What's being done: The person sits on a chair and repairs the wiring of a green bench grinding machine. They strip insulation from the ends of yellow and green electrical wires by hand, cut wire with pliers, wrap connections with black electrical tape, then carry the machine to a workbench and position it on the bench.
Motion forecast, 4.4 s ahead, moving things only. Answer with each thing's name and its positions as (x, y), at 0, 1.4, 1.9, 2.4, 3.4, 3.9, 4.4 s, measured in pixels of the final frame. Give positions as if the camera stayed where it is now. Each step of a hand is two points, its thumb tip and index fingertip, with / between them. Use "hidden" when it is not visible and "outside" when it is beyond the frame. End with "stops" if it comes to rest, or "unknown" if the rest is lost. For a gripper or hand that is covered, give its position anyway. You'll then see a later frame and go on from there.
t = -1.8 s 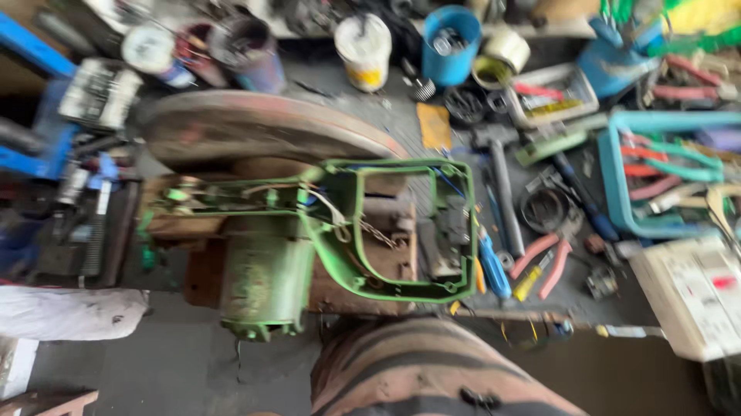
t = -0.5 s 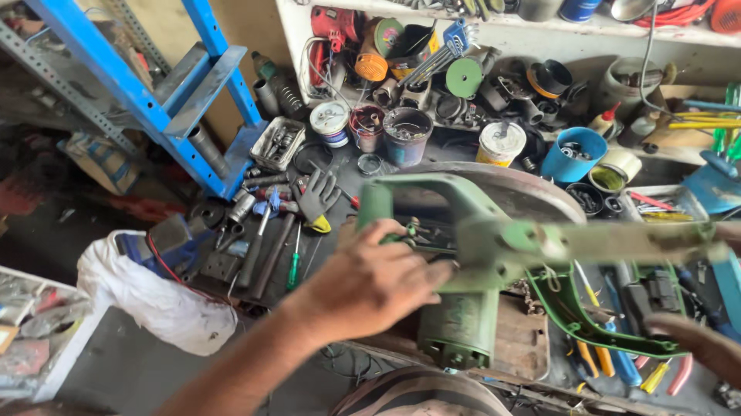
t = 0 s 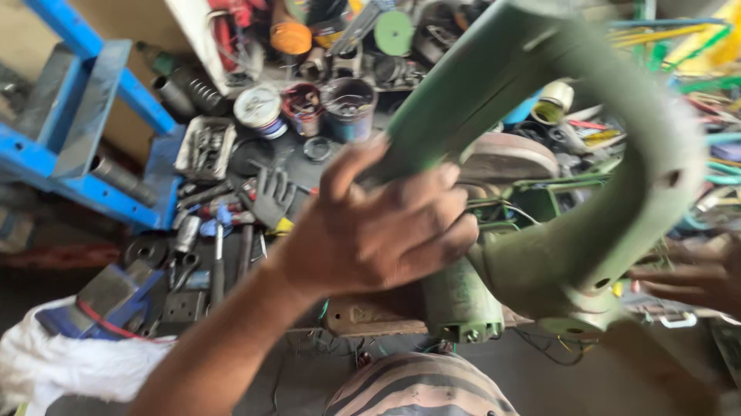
green D-shaped handle housing cover: (567, 248) (546, 221) (545, 223) (530, 211) (535, 214) (577, 202) (521, 232)
left hand: (444, 221)/(463, 226) (407, 237)/(395, 194) (383, 239)/(384, 201) (387, 243)/(388, 207) (439, 243)/(447, 199) (443, 240)/(454, 197) (432, 238)/(443, 196)
right hand: (645, 282)/(612, 284) (626, 206)/(666, 183) (627, 209)/(610, 223) (527, 222)/(535, 175) (504, 257)/(493, 182) (475, 219)/(480, 141) (605, 201)/(586, 218)

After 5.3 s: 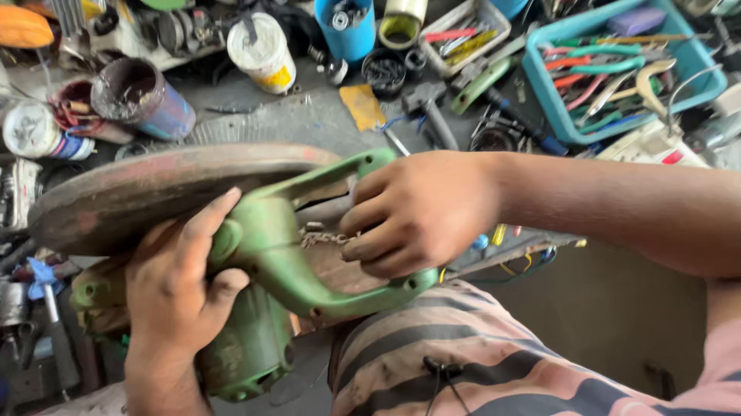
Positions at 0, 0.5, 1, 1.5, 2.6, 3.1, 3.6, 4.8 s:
small dark screws: hidden hidden hidden hidden (525, 163) (430, 286) hidden hidden
left hand: (257, 271)/(231, 190) (239, 260)/(224, 199) (239, 258)/(184, 219) (429, 346)/(444, 325) (449, 312)/(447, 292) (436, 313)/(417, 289) (404, 312)/(397, 296) (397, 338)/(391, 317)
right hand: (397, 269)/(379, 259) (402, 275)/(392, 253) (408, 251)/(403, 202) (488, 168)/(479, 156) (533, 164)/(529, 161) (452, 275)/(445, 264) (415, 297)/(416, 253) (496, 88)/(477, 65)

